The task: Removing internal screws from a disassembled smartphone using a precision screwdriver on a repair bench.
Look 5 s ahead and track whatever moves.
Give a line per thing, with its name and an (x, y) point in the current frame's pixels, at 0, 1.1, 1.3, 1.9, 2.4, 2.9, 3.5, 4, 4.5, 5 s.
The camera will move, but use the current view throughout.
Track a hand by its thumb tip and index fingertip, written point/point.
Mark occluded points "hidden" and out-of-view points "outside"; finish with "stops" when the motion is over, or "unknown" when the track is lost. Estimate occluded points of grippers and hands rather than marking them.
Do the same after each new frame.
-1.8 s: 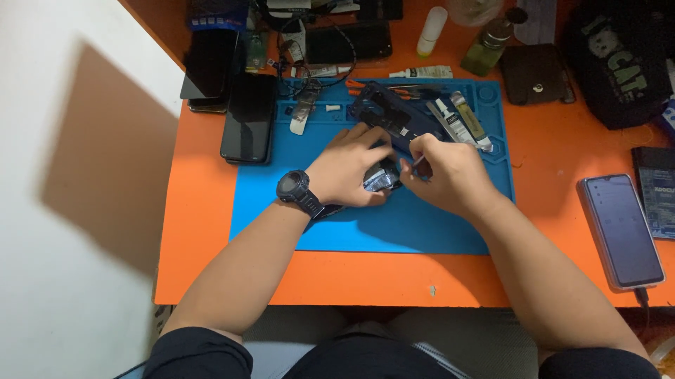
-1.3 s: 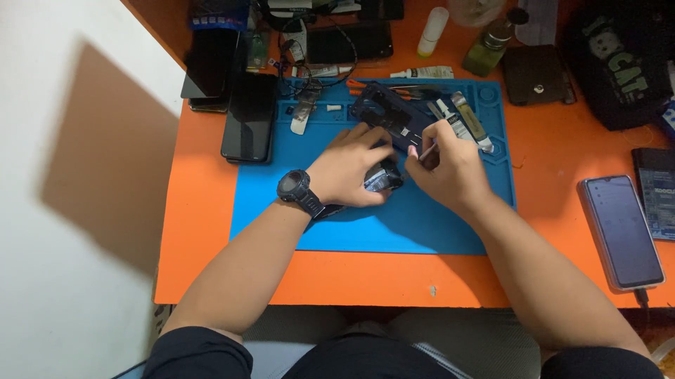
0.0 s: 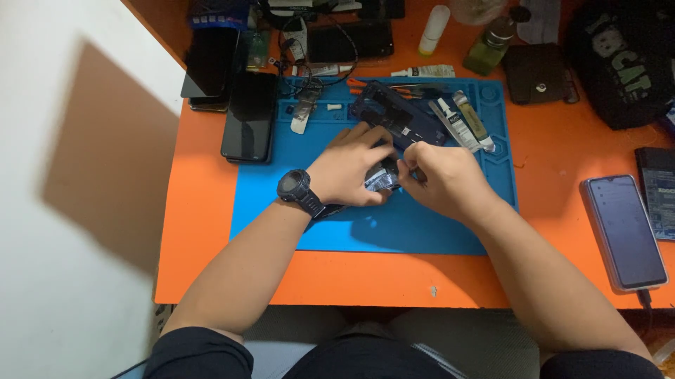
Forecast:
silver precision screwdriver: (412, 171) (414, 167) (413, 165) (412, 168) (412, 168) (415, 168) (414, 169) (415, 168) (432, 159) (431, 159)
left hand: (385, 195)/(396, 153) (387, 196)/(396, 153) (386, 194)/(396, 152) (386, 195)/(396, 154) (385, 194)/(395, 154) (386, 196)/(394, 154) (386, 194)/(397, 154) (386, 194)/(397, 152) (394, 182)/(394, 166) (397, 179)/(392, 169)
right hand: (404, 165)/(411, 166) (400, 172)/(409, 159) (399, 170)/(408, 157) (401, 167)/(410, 159) (401, 170)/(408, 163) (412, 170)/(414, 162) (404, 170)/(411, 165) (402, 166)/(410, 163) (420, 154)/(436, 158) (418, 151)/(434, 155)

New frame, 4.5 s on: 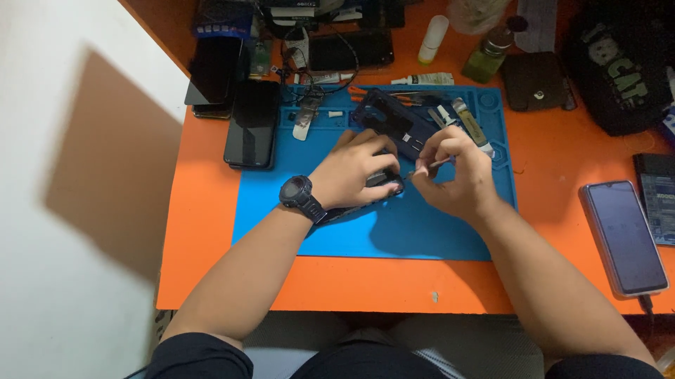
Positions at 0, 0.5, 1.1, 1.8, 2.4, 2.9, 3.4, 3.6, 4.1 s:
silver precision screwdriver: (432, 165) (431, 164) (428, 164) (437, 164) (443, 155) (430, 153) (437, 159) (452, 160) (425, 180)
left hand: (395, 188)/(394, 172) (397, 185)/(393, 175) (399, 182)/(394, 176) (401, 187)/(393, 184) (400, 171)/(393, 164) (402, 172)/(398, 161) (396, 194)/(396, 160) (390, 198)/(396, 167) (391, 183)/(392, 169)
right hand: (420, 161)/(436, 164) (418, 157)/(435, 161) (419, 158)/(435, 163) (429, 154)/(441, 161) (443, 142)/(457, 153) (418, 145)/(433, 144) (422, 144)/(435, 143) (429, 147)/(431, 148) (416, 177)/(396, 158)

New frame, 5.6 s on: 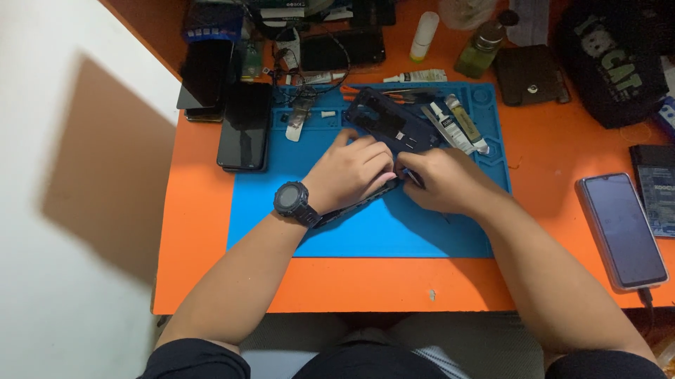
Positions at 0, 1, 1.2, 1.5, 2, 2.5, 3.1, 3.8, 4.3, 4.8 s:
left hand: (390, 170)/(382, 168) (395, 162)/(386, 157) (394, 164)/(389, 158) (388, 172)/(392, 159) (391, 174)/(395, 155) (386, 155)/(387, 154) (388, 163)/(389, 161) (388, 163)/(388, 162) (387, 158)/(388, 158) (387, 156)/(390, 154)
right hand: (410, 180)/(392, 156) (394, 175)/(394, 160) (393, 170)/(397, 164) (396, 162)/(399, 164) (403, 154)/(403, 157) (397, 156)/(400, 156) stops

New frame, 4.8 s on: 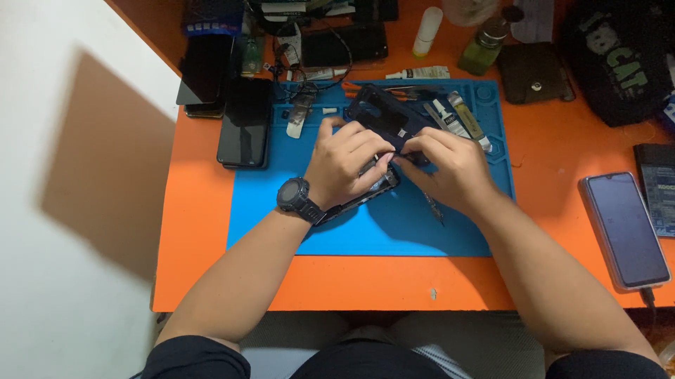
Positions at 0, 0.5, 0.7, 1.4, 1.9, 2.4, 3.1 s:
small black speaker module: (401, 155) (403, 145) (399, 144) (400, 136) (395, 130) (395, 132) (428, 128)
left hand: (389, 153)/(391, 152) (394, 160)/(395, 136) (386, 146)/(390, 140) (387, 147)/(387, 132) (375, 132)/(383, 117) (374, 131)/(384, 123) (394, 195)/(373, 128)
right hand: (400, 156)/(402, 151) (411, 146)/(411, 142) (410, 144)/(412, 136) (411, 144)/(427, 113) (413, 141)/(411, 121) (413, 138)/(409, 126) (415, 131)/(419, 120)

